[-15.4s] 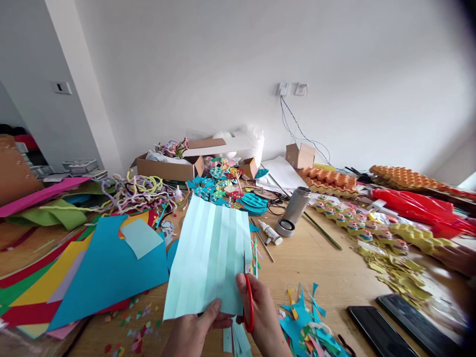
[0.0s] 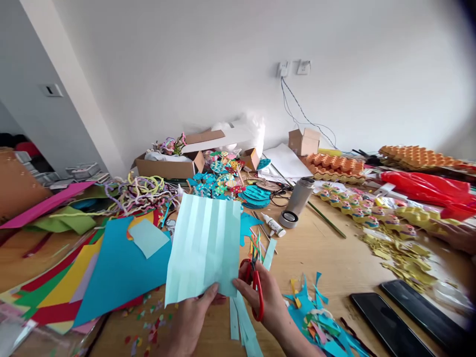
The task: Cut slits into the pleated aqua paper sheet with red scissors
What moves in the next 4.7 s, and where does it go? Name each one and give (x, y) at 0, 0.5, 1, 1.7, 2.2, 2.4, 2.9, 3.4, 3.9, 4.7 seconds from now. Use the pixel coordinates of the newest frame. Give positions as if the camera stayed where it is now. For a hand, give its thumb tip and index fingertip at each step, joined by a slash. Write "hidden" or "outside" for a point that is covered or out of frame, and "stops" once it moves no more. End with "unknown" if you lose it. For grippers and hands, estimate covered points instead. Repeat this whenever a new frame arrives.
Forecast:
pleated aqua paper sheet: (205, 247) (211, 245) (200, 238) (191, 245) (189, 249) (188, 251) stops
red-handled scissors: (254, 281) (256, 286) (259, 281) (234, 306) stops
left hand: (218, 281)/(217, 272) (217, 283)/(221, 280) (207, 270)/(211, 268) (202, 272)/(211, 269) (209, 278)/(215, 275) stops
right hand: (235, 280)/(243, 280) (239, 284)/(244, 282) (240, 277)/(248, 279) (217, 308)/(228, 319) (220, 301)/(229, 316) (221, 300)/(227, 321) (215, 310)/(227, 319) (217, 306)/(228, 319) stops

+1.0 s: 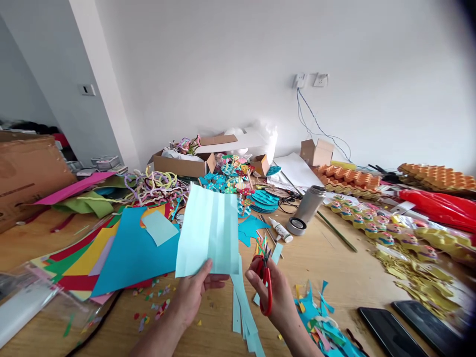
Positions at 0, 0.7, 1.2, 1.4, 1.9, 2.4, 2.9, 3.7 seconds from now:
pleated aqua paper sheet: (210, 231) (201, 236) (199, 240) (198, 241) stops
red-handled scissors: (266, 276) (239, 297) stops
left hand: (215, 261)/(218, 260) (211, 261)/(219, 260) (217, 268)/(222, 267) (215, 268)/(216, 265) (216, 267)/(218, 268) (215, 268)/(218, 269) (216, 268)/(218, 268) (216, 269)/(220, 272)
right hand: (247, 269)/(254, 273) (223, 295)/(233, 309) (227, 289)/(234, 307) (228, 288)/(231, 310) (221, 297)/(231, 310) (223, 294)/(232, 310) stops

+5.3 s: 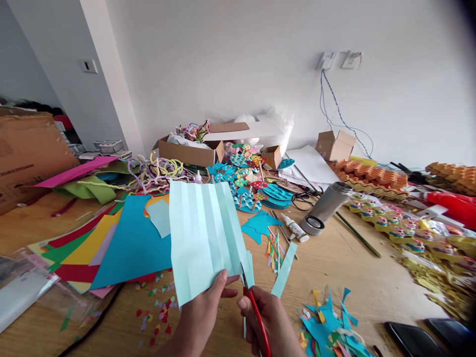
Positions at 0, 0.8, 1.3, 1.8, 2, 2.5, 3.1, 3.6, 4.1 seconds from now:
pleated aqua paper sheet: (205, 238) (211, 239) (215, 240) (214, 241) (216, 241) (218, 242) (221, 243) (223, 244) (226, 245)
red-handled scissors: (252, 301) (254, 301) (254, 300) (254, 299) (255, 299) (257, 298) (259, 297) stops
left hand: (229, 270)/(232, 271) (227, 276)/(223, 271) (231, 276)/(232, 276) (230, 275)/(233, 280) (232, 276)/(238, 284) (232, 279)/(238, 289) (234, 282)/(237, 294) (234, 281)/(237, 292) (236, 283)/(239, 298)
right hand: (235, 297)/(245, 314) (238, 292)/(243, 312) (240, 290)/(243, 309) (240, 288)/(238, 306) (240, 288)/(240, 307) (241, 289)/(241, 304) (241, 288)/(245, 307) (242, 286)/(244, 307) (247, 281)/(247, 306)

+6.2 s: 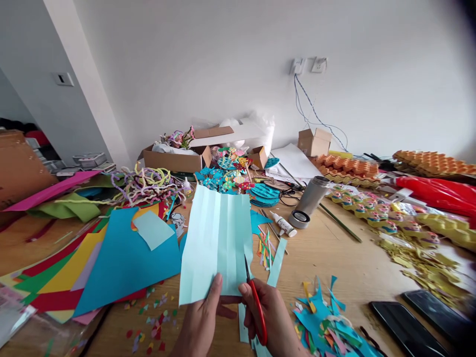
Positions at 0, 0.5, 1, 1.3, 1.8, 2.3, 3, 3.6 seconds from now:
left hand: (223, 276)/(229, 282) (230, 283)/(234, 297) (231, 286)/(235, 308) (231, 285)/(235, 305) (232, 284)/(235, 307) (229, 284)/(235, 298) (227, 285)/(233, 286) (228, 283)/(231, 288)
right hand: (238, 281)/(244, 305) (240, 279)/(246, 303) (243, 276)/(247, 300) (243, 276)/(247, 302) (244, 276)/(247, 300) (243, 276)/(249, 300) (245, 274)/(249, 299) (242, 273)/(251, 295)

